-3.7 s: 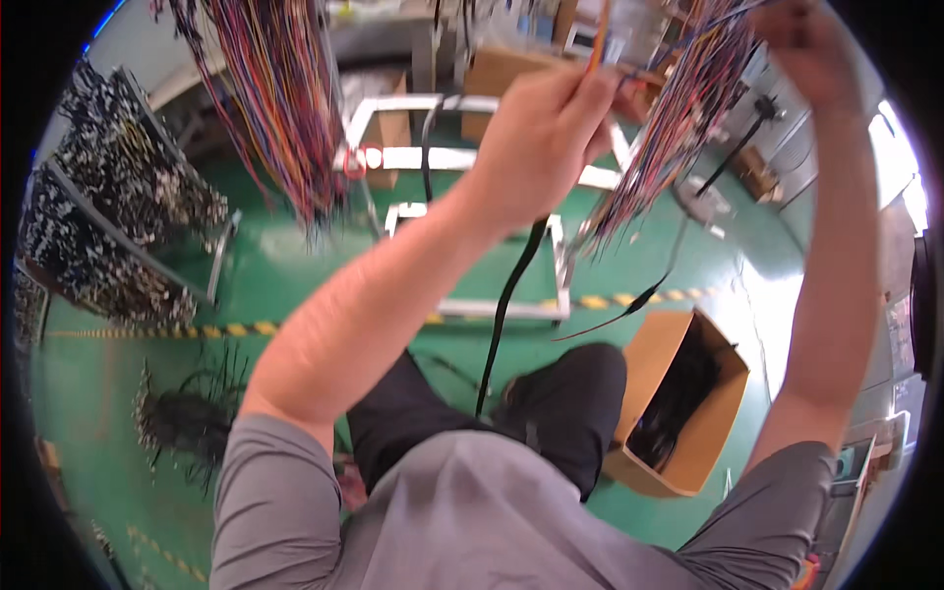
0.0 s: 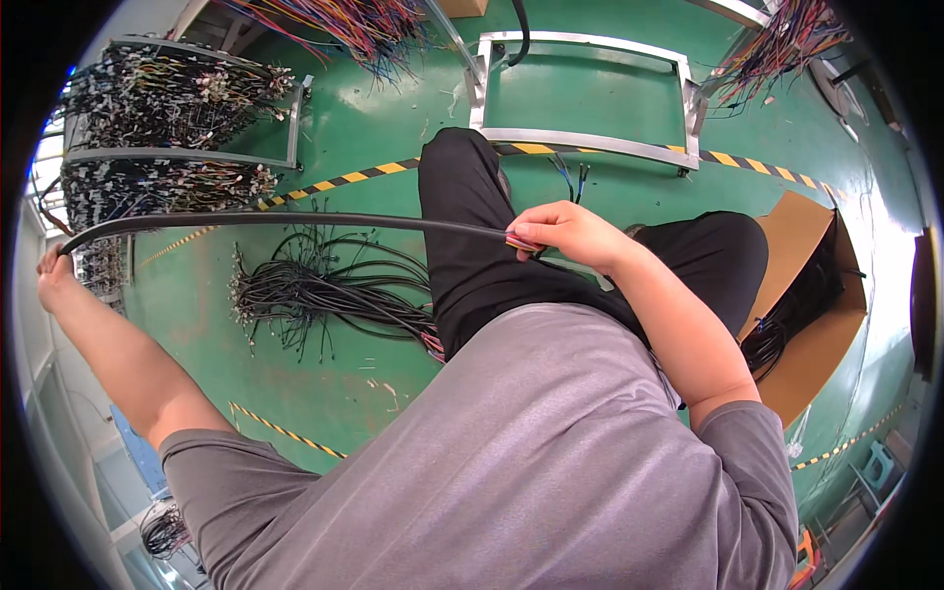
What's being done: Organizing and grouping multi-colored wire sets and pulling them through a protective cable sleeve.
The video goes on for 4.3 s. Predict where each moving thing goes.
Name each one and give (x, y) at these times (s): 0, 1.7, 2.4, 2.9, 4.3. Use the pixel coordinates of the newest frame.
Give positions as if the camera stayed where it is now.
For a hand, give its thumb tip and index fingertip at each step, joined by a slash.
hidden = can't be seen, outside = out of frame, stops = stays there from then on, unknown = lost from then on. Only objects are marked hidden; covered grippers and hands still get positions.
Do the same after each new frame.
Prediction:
black-sleeved multicolored wire harness: (295, 218) (214, 237) (116, 175) (428, 164) outside
left hand: (44, 249)/(46, 257) (43, 229)/(53, 232) unknown
right hand: (522, 227)/(514, 242) (564, 278)/(571, 283) unknown

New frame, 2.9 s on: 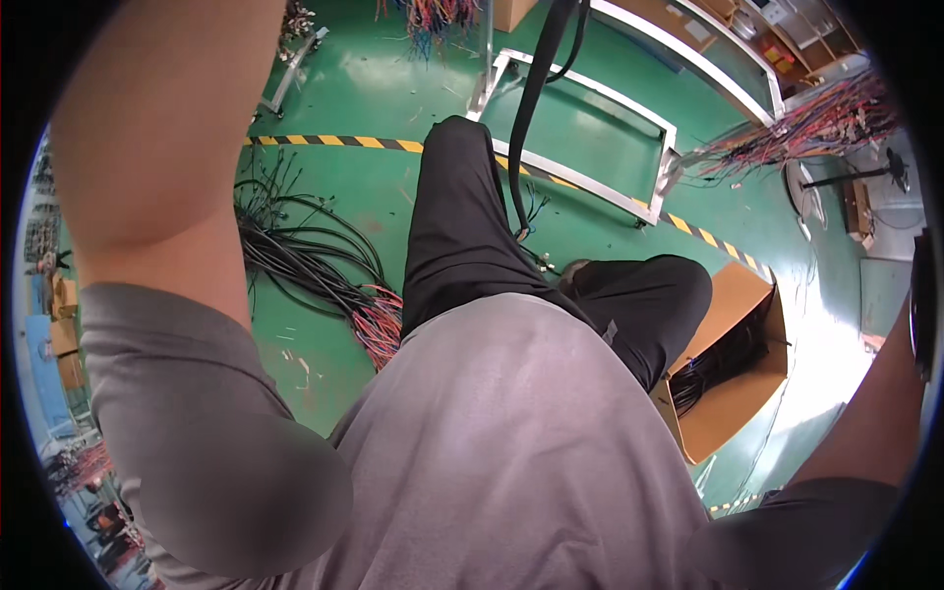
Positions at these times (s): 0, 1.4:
black-sleeved multicolored wire harness: (522, 125) outside

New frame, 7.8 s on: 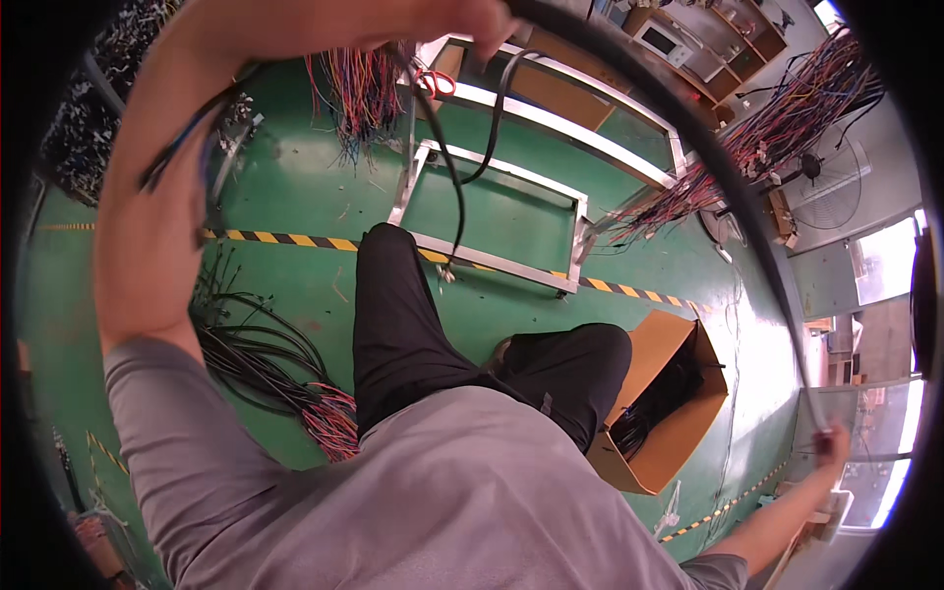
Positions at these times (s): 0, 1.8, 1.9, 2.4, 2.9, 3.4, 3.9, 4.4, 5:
black-sleeved multicolored wire harness: (708, 147) (265, 330) (212, 325) (186, 368) (254, 400) (278, 408) hidden hidden hidden
left hand: (349, 99)/(397, 87) (131, 377)/(135, 370) (94, 358)/(95, 347) (138, 341)/(128, 293) (321, 436)/(321, 436) (371, 459)/(368, 456) (388, 452)/(390, 447) (375, 275)/(371, 260) (421, 275)/(418, 267)
right hand: (845, 433)/(843, 432) (730, 218)/(722, 208) (689, 224)/(681, 227) (285, 329)/(290, 342) (343, 406)/(340, 404) (340, 403)/(336, 400) (348, 356)/(340, 353) (548, 268)/(545, 262) unknown

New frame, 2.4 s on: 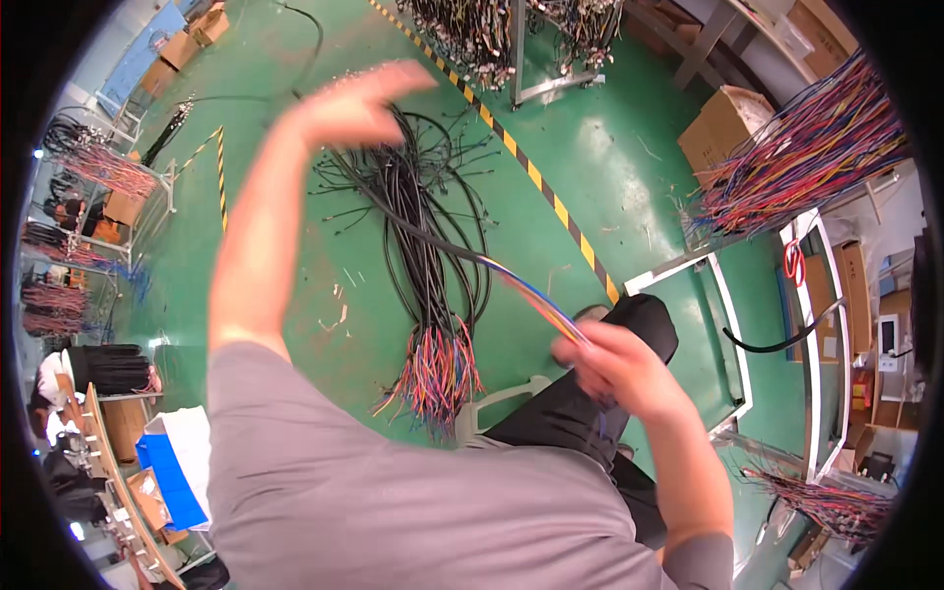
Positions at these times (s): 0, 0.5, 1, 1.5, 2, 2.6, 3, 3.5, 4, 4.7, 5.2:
black-sleeved multicolored wire harness: (420, 236) (398, 274) (404, 294) hidden hidden hidden hidden hidden hidden hidden hidden
black cable with multicolored wires and white connectors: hidden hidden hidden hidden hidden hidden hidden (814, 119) (557, 118) (818, 164) (807, 208)
left hand: (379, 139)/(422, 87) (420, 361)/(419, 359) (429, 409)/(427, 403) (442, 415)/(447, 411) (627, 337)/(638, 324) (648, 372)/(652, 362) (653, 375)/(660, 364) unknown
right hand: (578, 346)/(562, 352) (496, 397)/(492, 389) (497, 394)/(493, 383) (561, 386)/(558, 376) (712, 467)/(716, 461) unknown

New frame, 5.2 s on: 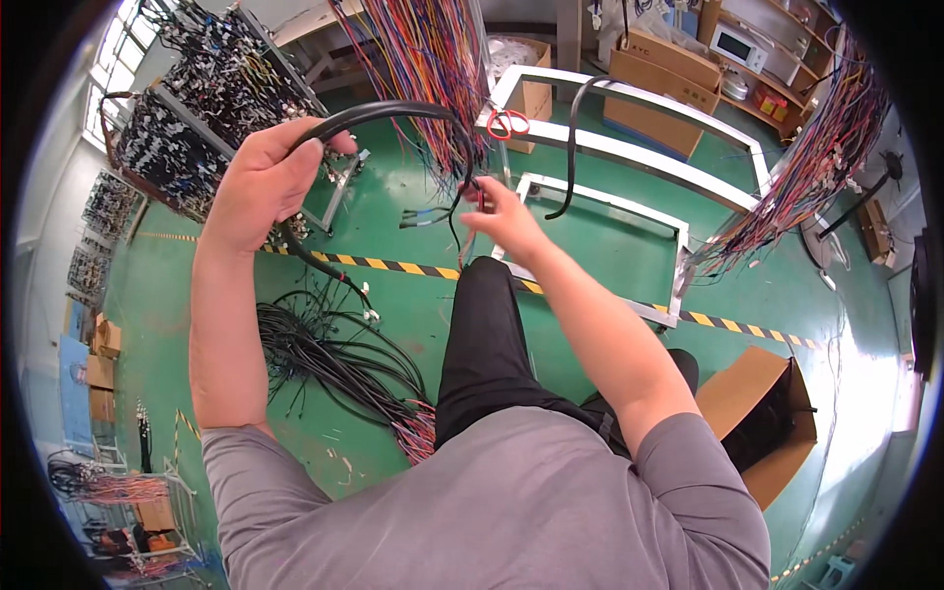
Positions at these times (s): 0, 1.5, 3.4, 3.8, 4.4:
black cable with multicolored wires and white connectors: (413, 108) (625, 434) (611, 442) (613, 462) (631, 465)
left hand: (314, 142)/(338, 146) (495, 411)/(522, 404) (587, 261)/(597, 269) (514, 161)/(524, 175) (491, 161)/(504, 172)
right hand: (467, 215)/(469, 189) (845, 526)/(833, 536) (658, 501)/(656, 505) (728, 464)/(733, 457) (678, 480)/(674, 482)

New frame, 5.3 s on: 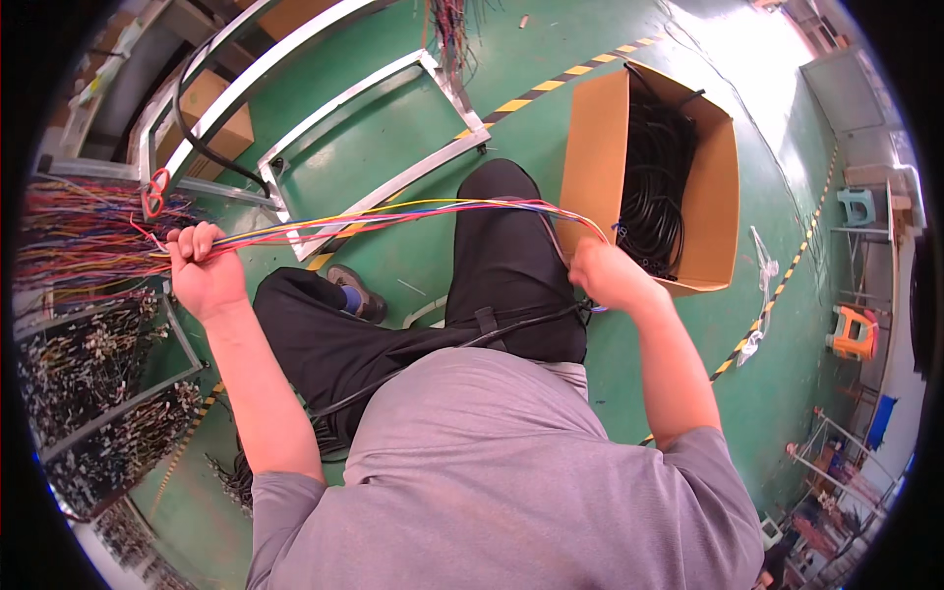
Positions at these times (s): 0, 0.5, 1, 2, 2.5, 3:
black cable with multicolored wires and white connectors: (531, 322) (524, 330) (516, 335) (527, 331) (492, 342) (443, 357)
right hand: (579, 282)/(581, 285) (546, 274)/(571, 261) (522, 250)/(528, 240) (542, 225)/(542, 221) (464, 314)/(474, 283) (365, 285)/(360, 276)

